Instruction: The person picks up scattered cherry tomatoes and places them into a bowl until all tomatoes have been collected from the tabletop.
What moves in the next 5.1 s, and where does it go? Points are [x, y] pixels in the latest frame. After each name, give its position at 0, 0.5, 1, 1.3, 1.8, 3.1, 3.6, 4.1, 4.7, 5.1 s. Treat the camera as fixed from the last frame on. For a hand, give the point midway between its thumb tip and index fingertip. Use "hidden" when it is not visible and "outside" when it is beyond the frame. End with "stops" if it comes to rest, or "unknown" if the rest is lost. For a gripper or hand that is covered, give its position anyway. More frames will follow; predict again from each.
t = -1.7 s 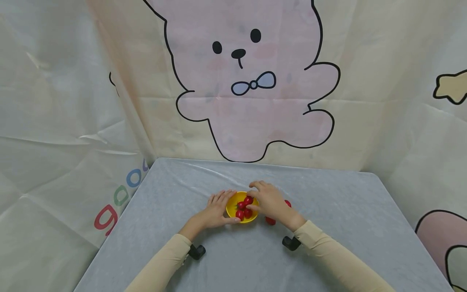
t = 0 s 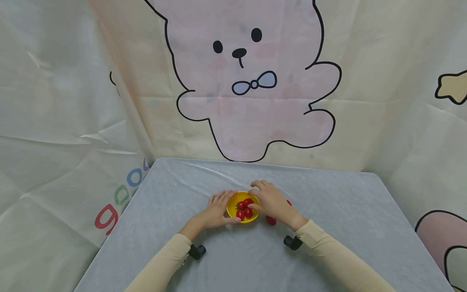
red cherry tomato: [271, 220] [271, 220] [271, 220] [271, 220] [270, 218] [271, 215] [271, 205] [263, 201] [248, 203] [244, 205]
right hand: [251, 202] [264, 201] [269, 206] [271, 213] [272, 219] [273, 219] [274, 208] [265, 205] [249, 206] [245, 207]

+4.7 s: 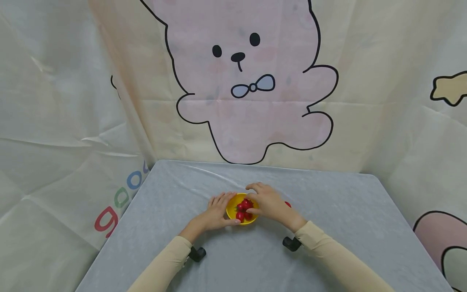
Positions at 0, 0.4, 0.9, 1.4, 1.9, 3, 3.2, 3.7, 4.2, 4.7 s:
right hand: [249, 207] [244, 208] [243, 211] [244, 211] [259, 210] [287, 207] stops

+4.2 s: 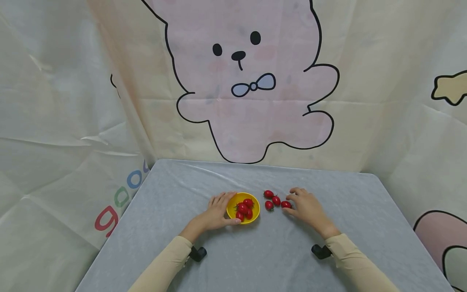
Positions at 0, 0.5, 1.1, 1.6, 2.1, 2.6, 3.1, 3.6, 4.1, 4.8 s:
red cherry tomato: [287, 205] [286, 204] [288, 200] [287, 196] [282, 194] [271, 194] [260, 198] [251, 206] [248, 211] [248, 212]
right hand: [289, 207] [288, 208] [291, 204] [289, 198] [285, 196] [271, 195] [261, 201] [251, 209] [247, 216] [248, 217]

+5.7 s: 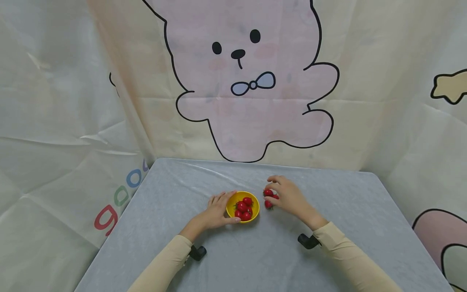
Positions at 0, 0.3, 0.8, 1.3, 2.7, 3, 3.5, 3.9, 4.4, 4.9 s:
right hand: [269, 197] [276, 193] [279, 198] [279, 202] [279, 200] [281, 202] [285, 204] [286, 202] [282, 197] [275, 195]

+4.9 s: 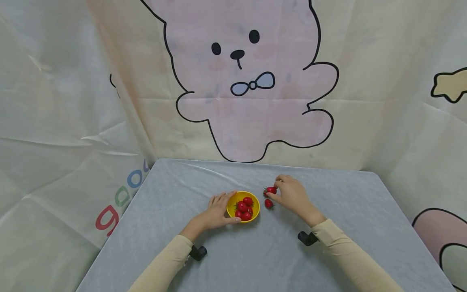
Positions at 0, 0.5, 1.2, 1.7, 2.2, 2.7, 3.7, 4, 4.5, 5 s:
red cherry tomato: [271, 191] [263, 195] [255, 203] [253, 205] stops
red cherry tomato: [269, 204] [269, 204] [269, 204] [269, 204] [269, 204] [269, 204] [269, 203] [270, 203] [268, 195] [262, 192]
right hand: [275, 195] [266, 199] [258, 207] [257, 206] [262, 200] [271, 202] [271, 206] [272, 205] [270, 199] [264, 196]

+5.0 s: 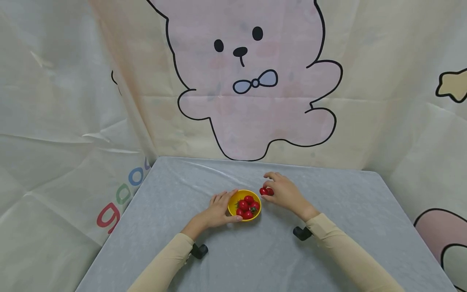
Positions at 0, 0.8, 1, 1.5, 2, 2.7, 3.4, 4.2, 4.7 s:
red cherry tomato: [263, 191] [253, 190] [251, 191] [243, 193] [240, 196] stops
right hand: [266, 195] [255, 193] [252, 193] [245, 195] [242, 197] [245, 196] [258, 187] [273, 191] [273, 194]

